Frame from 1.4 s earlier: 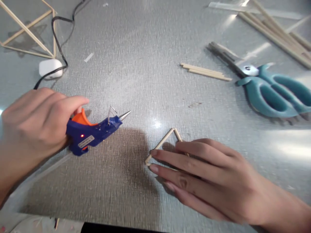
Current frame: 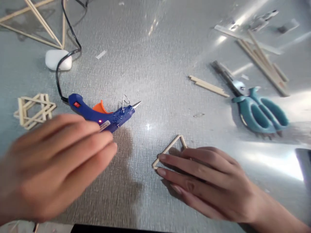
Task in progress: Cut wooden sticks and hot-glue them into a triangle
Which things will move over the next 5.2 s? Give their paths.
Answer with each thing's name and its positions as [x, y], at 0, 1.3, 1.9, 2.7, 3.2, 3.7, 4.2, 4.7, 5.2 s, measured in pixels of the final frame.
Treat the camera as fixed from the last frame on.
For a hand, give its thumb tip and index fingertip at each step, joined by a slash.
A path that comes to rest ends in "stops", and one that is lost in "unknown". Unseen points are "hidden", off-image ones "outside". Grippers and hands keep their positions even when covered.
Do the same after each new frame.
left hand: [94, 162]/[115, 151] [139, 189]/[157, 169] [139, 189]/[158, 169] [142, 201]/[159, 194] [133, 206]/[142, 210] outside/[142, 219] [135, 222]/[135, 220] [143, 218]/[140, 221] [136, 192]/[149, 183]
right hand: [176, 178]/[162, 171] [192, 196]/[170, 177] [191, 196]/[169, 176] [192, 195]/[169, 176] [185, 192]/[169, 177] [185, 191]/[169, 177] [189, 192]/[172, 181] [280, 167]/[251, 180] unknown

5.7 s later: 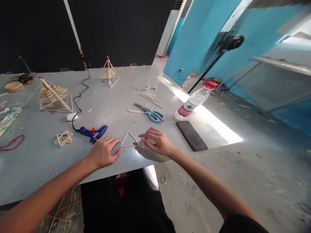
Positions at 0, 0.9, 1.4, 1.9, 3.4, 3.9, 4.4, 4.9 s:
left hand: [119, 149]/[120, 142] [122, 148]/[123, 143] [121, 148]/[123, 143] [122, 147]/[123, 143] [121, 148]/[124, 141] [121, 148]/[121, 146] [119, 148]/[122, 146] [83, 138]/[97, 129]
right hand: [143, 141]/[138, 138] [133, 144]/[126, 142] [133, 143]/[126, 142] [139, 126]/[135, 128] [134, 139]/[128, 139] [134, 139]/[128, 139] [136, 139]/[130, 139] [139, 133]/[132, 134]

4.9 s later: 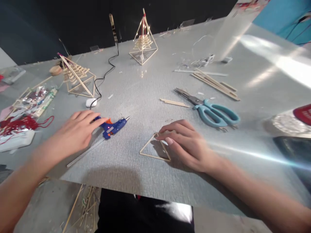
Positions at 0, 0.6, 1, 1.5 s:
blue hot glue gun: [111, 127] [110, 127] [108, 139] [116, 132]
left hand: [91, 130]/[109, 122] [97, 125]/[107, 119] [104, 139]/[110, 131] [104, 132]/[115, 124]
right hand: [170, 141]/[157, 140] [177, 136]/[164, 139] [181, 132]/[167, 136] [179, 133]/[167, 137]

